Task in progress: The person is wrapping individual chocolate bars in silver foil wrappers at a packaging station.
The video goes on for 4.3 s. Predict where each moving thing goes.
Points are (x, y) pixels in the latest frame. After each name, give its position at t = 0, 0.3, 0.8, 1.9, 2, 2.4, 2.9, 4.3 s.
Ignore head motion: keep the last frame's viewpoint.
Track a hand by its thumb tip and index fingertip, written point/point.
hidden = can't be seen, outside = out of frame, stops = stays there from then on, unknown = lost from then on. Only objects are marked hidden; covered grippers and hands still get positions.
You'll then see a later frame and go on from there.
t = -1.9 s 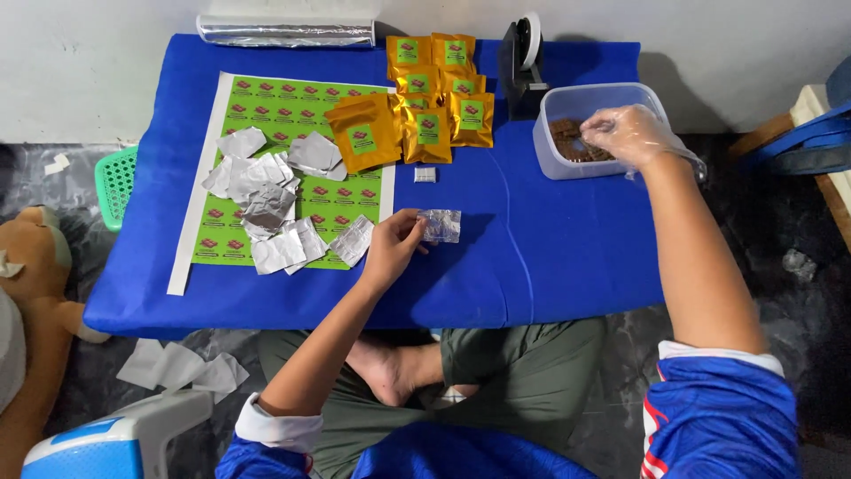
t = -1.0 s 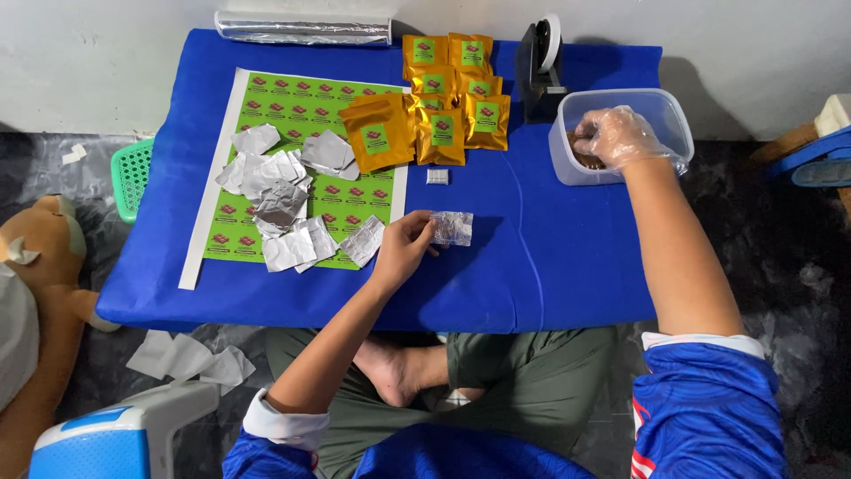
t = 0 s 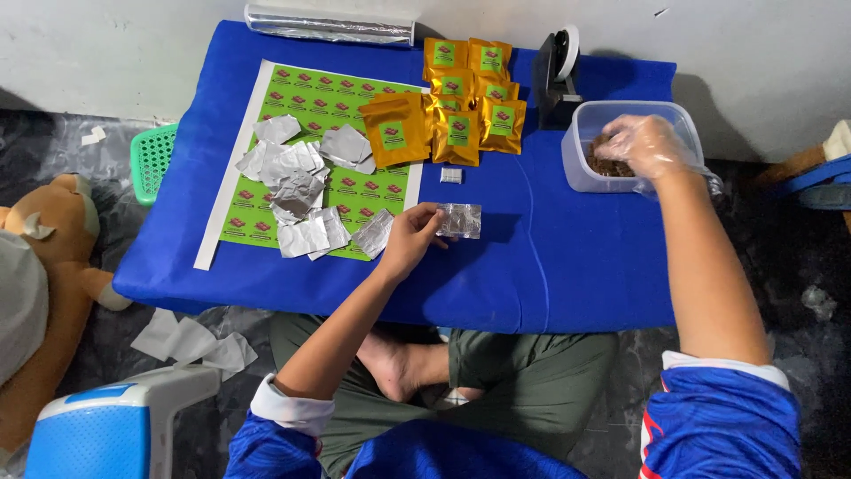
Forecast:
small brown chocolate bar: hidden (577, 137) (458, 218) (465, 219) (466, 219) (465, 221) (464, 225) (460, 212)
left hand: (446, 213)/(451, 214) (445, 213)/(450, 212) (443, 218)/(452, 211) (453, 225)/(459, 210) (455, 226)/(459, 209) (455, 223)/(456, 214) (459, 228)/(456, 223) (455, 221)/(452, 217)
right hand: (597, 162)/(607, 135) (562, 149)/(582, 141) (458, 233)/(464, 209) (460, 232)/(471, 210) (461, 232)/(470, 209) (478, 219)/(477, 207) (470, 217)/(476, 226) (449, 231)/(454, 206)

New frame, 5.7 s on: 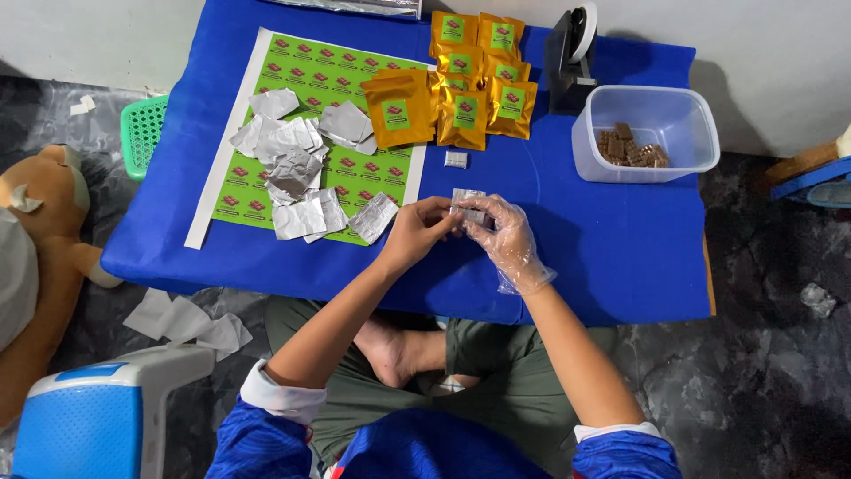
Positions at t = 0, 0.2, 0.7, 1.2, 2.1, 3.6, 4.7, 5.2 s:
right hand: (457, 223)/(456, 204) (461, 218)/(461, 204) (459, 220)/(464, 200) (463, 213)/(478, 192) (456, 218)/(472, 214) (458, 221)/(459, 207) (459, 221)/(485, 175) (463, 215)/(479, 175)

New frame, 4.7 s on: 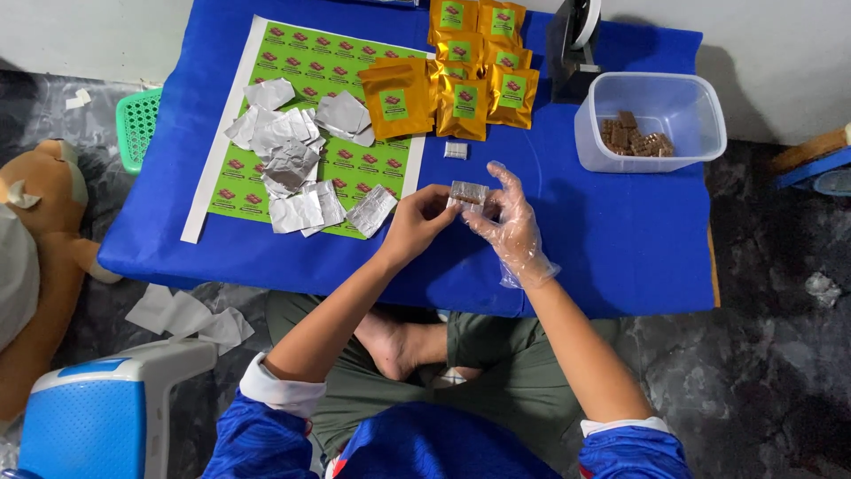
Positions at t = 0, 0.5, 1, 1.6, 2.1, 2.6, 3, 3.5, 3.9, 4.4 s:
silver foil wrapper: (468, 194) (470, 196) (469, 194) (461, 191) (412, 195) (371, 201) (390, 197) (453, 198) (466, 198) (459, 189)
small brown chocolate bar: (467, 200) (469, 200) (467, 197) (460, 195) (411, 198) (371, 204) (389, 202) (452, 203) hidden hidden
left hand: (459, 208)/(459, 199) (458, 208)/(459, 199) (458, 204)/(457, 198) (451, 204)/(451, 198) (402, 205)/(402, 199) (370, 215)/(366, 206) (386, 209)/(381, 205) (445, 208)/(441, 204) (459, 207)/(455, 204) (455, 195)/(451, 192)
right hand: (460, 215)/(487, 167) (464, 209)/(481, 168) (465, 206)/(475, 177) (449, 208)/(460, 206) (407, 212)/(417, 211) (365, 221)/(377, 217) (381, 219)/(393, 219) (441, 218)/(451, 217) (457, 213)/(463, 204) (457, 206)/(461, 203)

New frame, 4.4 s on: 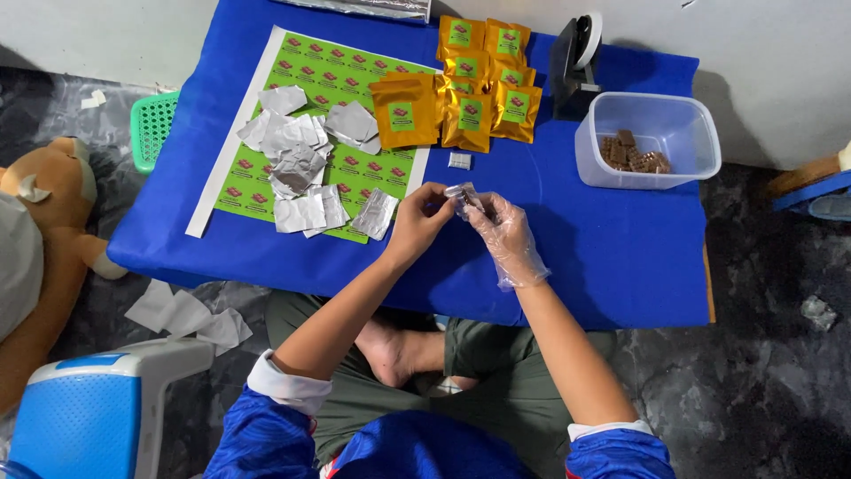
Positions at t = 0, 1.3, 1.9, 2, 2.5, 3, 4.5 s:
right hand: (459, 210)/(463, 207) (452, 219)/(456, 194) (442, 233)/(449, 180) (439, 232)/(454, 176) (464, 206)/(465, 209) (460, 215)/(465, 206) (463, 207)/(468, 208)

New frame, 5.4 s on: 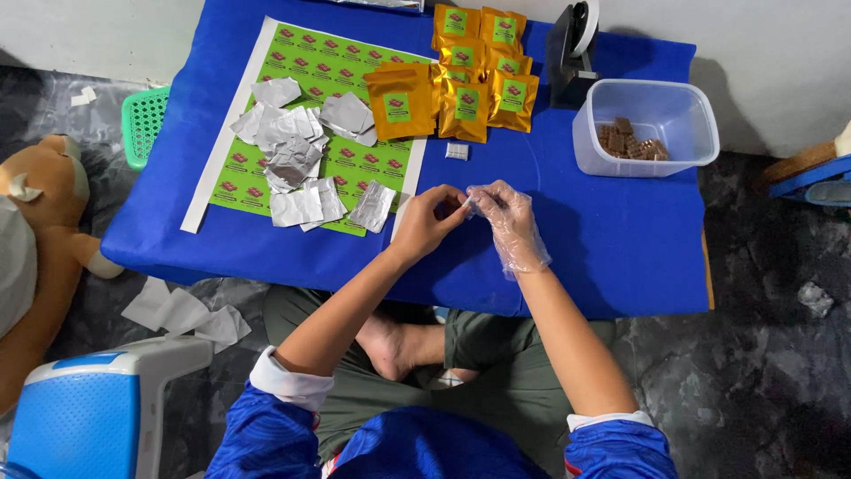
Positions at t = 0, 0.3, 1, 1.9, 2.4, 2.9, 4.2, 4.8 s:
left hand: (467, 208)/(464, 204) (465, 205)/(461, 202) (460, 196)/(455, 192) (466, 205)/(464, 201) (469, 207)/(465, 206) (469, 210)/(464, 207) (469, 209)/(467, 206) (461, 204)/(461, 178)

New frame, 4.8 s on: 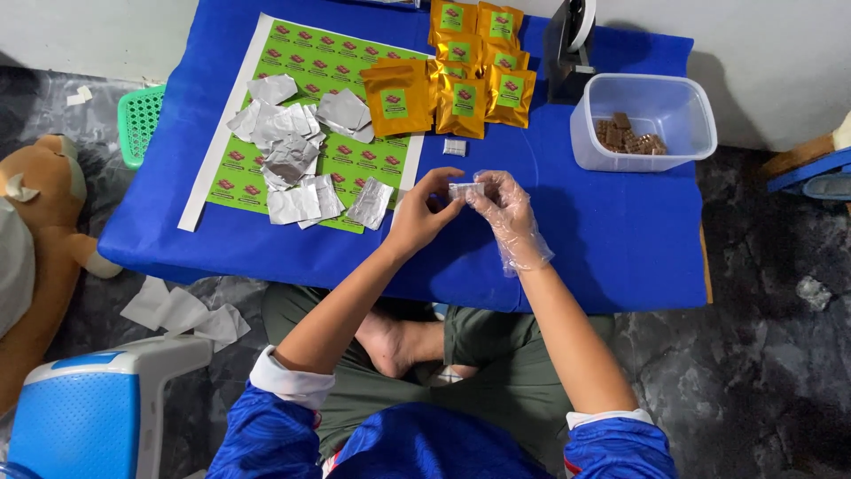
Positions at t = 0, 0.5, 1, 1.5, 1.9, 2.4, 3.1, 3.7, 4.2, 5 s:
right hand: (467, 195)/(476, 180) (463, 195)/(471, 186) (463, 196)/(470, 176) (462, 193)/(468, 174) (462, 190)/(468, 171) (465, 191)/(469, 173) (462, 190)/(468, 174) (478, 176)/(474, 180) stops

